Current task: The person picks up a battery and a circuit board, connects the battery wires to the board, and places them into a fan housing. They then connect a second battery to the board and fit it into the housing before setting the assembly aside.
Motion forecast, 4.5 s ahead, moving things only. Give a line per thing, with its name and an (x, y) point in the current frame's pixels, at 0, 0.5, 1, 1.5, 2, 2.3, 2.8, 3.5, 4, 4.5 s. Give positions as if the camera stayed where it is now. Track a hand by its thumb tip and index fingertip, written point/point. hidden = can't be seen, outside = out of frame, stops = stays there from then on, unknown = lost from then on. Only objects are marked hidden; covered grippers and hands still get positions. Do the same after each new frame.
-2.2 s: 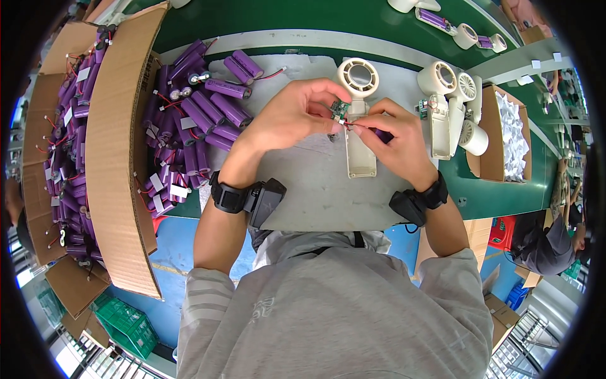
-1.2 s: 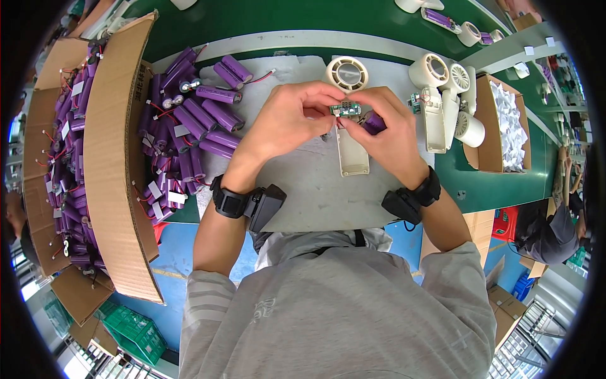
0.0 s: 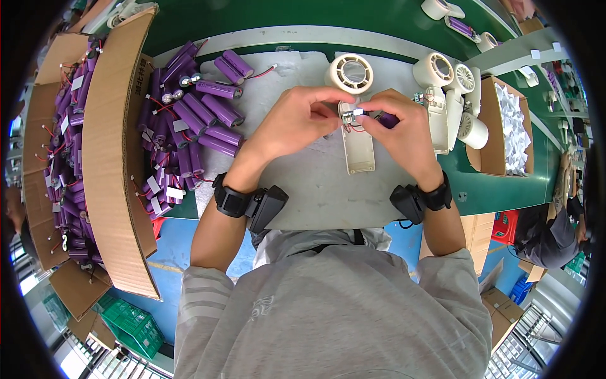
purple battery pack: (387, 119) (384, 123) (386, 122) (385, 127) (385, 124) (387, 126) (389, 143) (383, 135) stops
right hand: (362, 118)/(362, 106) (362, 119)/(364, 106) (363, 118)/(365, 106) (363, 122)/(366, 109) (362, 117)/(367, 106) (365, 134)/(370, 119) (391, 143)/(377, 121) (392, 141)/(396, 134) (397, 142)/(398, 138) (398, 143)/(397, 138)

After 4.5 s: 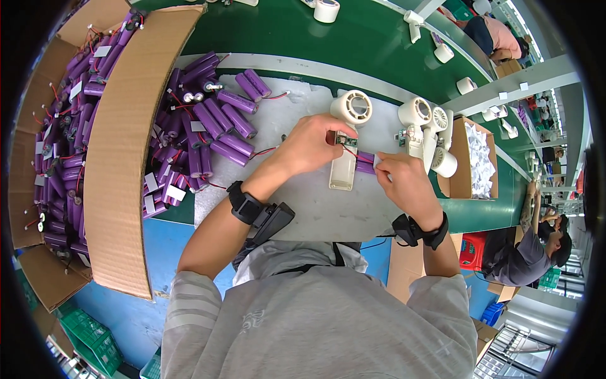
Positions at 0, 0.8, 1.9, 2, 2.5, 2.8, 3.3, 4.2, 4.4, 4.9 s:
purple battery pack: (369, 163) (368, 162) (369, 162) (369, 162) (364, 179) (356, 179) (347, 171) (346, 163) stops
left hand: (337, 150)/(352, 137) (338, 149)/(353, 137) (333, 143)/(347, 129) (334, 142)/(349, 129) (345, 149)/(352, 132) (346, 145)/(350, 133) (342, 142)/(352, 132) (341, 142)/(351, 134) (341, 150)/(348, 134) (338, 162)/(350, 136)
right hand: (382, 170)/(382, 166) (379, 167)/(382, 165) (365, 167)/(362, 143) (365, 168)/(362, 145) (369, 207)/(352, 148) (355, 207)/(354, 152) (352, 193)/(349, 150) (350, 190)/(348, 159) (348, 191)/(348, 161) (345, 189)/(344, 143)

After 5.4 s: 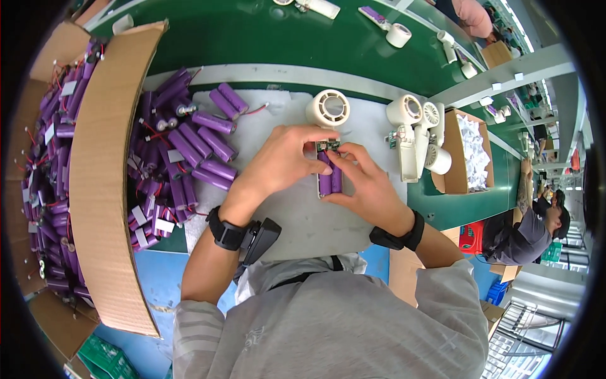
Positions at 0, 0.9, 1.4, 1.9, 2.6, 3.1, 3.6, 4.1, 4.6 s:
white fan housing: (329, 144) (398, 33) stops
small green circuit board: (328, 146) (367, 16) (367, 16) (367, 16) hidden hidden hidden hidden hidden
purple battery pack: (329, 173) (405, 44) stops
white fan housing: (305, 5) (305, 5) (305, 5) (305, 5) (305, 5) (305, 5) (305, 5) (378, 13) (369, 7)
white fan housing: hidden hidden (473, 51) (460, 63) (391, 125) (389, 136) stops
left hand: (328, 167)/(336, 132) (315, 158)/(321, 140) (309, 159)/(314, 143) (306, 157)/(310, 143) (320, 146)/(323, 134) (321, 149)/(325, 135) (322, 152)/(326, 139) (319, 150)/(323, 137) (317, 151)/(321, 141)
right hand: (332, 195)/(332, 150) (453, 22)/(458, 23) (468, 68)/(473, 65) outside (387, 179)/(386, 173) unknown

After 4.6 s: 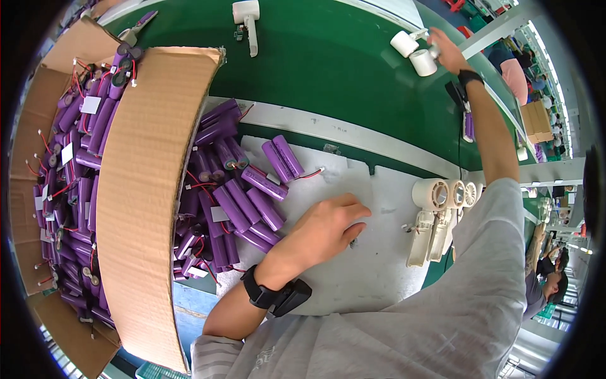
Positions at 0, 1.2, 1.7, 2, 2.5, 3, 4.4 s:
white fan housing: (410, 40) (308, 95) (348, 69) (566, 189) (367, 264) (357, 261) (349, 242)
white fan housing: (431, 57) hidden (370, 86) (390, 123) (415, 179) (429, 224) (410, 198)
white fan housing: (249, 25) (302, 120) (297, 121) stops
small green circuit board: hidden hidden hidden hidden (344, 248) (339, 259) (329, 248)
left hand: (360, 226)/(365, 216) (369, 219)/(374, 205) (368, 218)/(374, 204) (368, 218)/(371, 206) (381, 220)/(374, 195) (379, 231)/(375, 197) (371, 215)/(363, 172)
right hand: (439, 55)/(427, 37) (323, 101)/(319, 108) (368, 74)/(365, 83) (571, 215)/(571, 193) (368, 260)/(368, 242) (421, 204)/(431, 175) (399, 236)/(409, 230)

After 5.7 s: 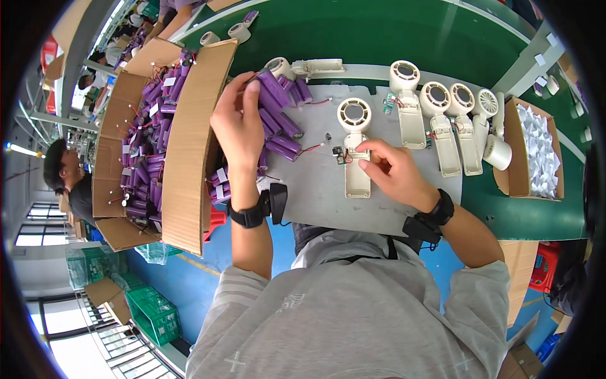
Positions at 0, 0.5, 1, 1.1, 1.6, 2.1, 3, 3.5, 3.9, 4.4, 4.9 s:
small green circuit board: (339, 154) (339, 154) (342, 161) (342, 162) (344, 163) (340, 165) (335, 166) (334, 165) (335, 156) (341, 161) (346, 154)
purple battery pack: (274, 90) (384, 169) (376, 168) (375, 171) (374, 173) (374, 176) (379, 168) (377, 168) (376, 168) (372, 174) (368, 165)
left hand: (258, 86)/(252, 79) (370, 195)/(367, 179) (349, 171)/(347, 157) (349, 172)/(347, 158) (349, 173)/(347, 161) (346, 174)/(345, 161) (344, 174)/(343, 162) (343, 177)/(343, 161) (336, 174)/(333, 148) (340, 175)/(341, 154) (336, 167)/(338, 152)
right hand: (363, 167)/(355, 145) (396, 126)/(369, 144) (361, 165)/(369, 159) (361, 168)/(369, 161) (364, 172)/(368, 166) (364, 177)/(359, 169) (361, 169)/(353, 156) (351, 170)/(348, 162) (352, 170)/(350, 165) (353, 173)/(351, 165) (352, 165)/(348, 144)

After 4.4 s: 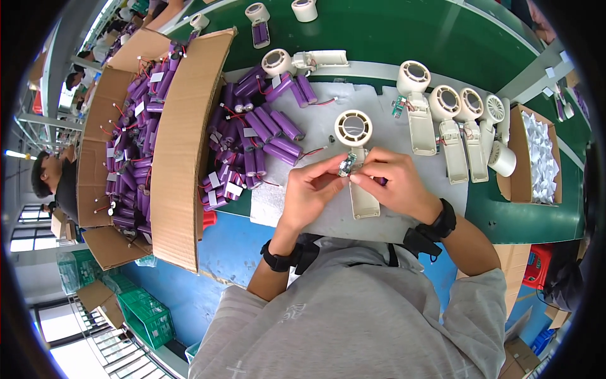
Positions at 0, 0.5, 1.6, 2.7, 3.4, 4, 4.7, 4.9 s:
small green circuit board: (347, 166) (352, 158) (353, 160) (354, 162) (363, 167) stops
purple battery pack: (380, 180) (376, 170) (388, 163) (385, 164) (399, 162) (403, 191) (404, 182) (399, 182)
left hand: (345, 180)/(346, 157) (340, 171)/(343, 155) (352, 175)/(351, 147) (350, 173)/(354, 148) (359, 167)/(369, 155) (364, 173)/(375, 162) (361, 173)/(371, 162) (356, 180)/(371, 166)
right hand: (359, 178)/(358, 170) (358, 170)/(356, 147) (364, 160)/(368, 150) (361, 161)/(366, 153) (376, 166)/(383, 159) (403, 205)/(394, 167) (419, 174)/(422, 167) (412, 184)/(414, 176)

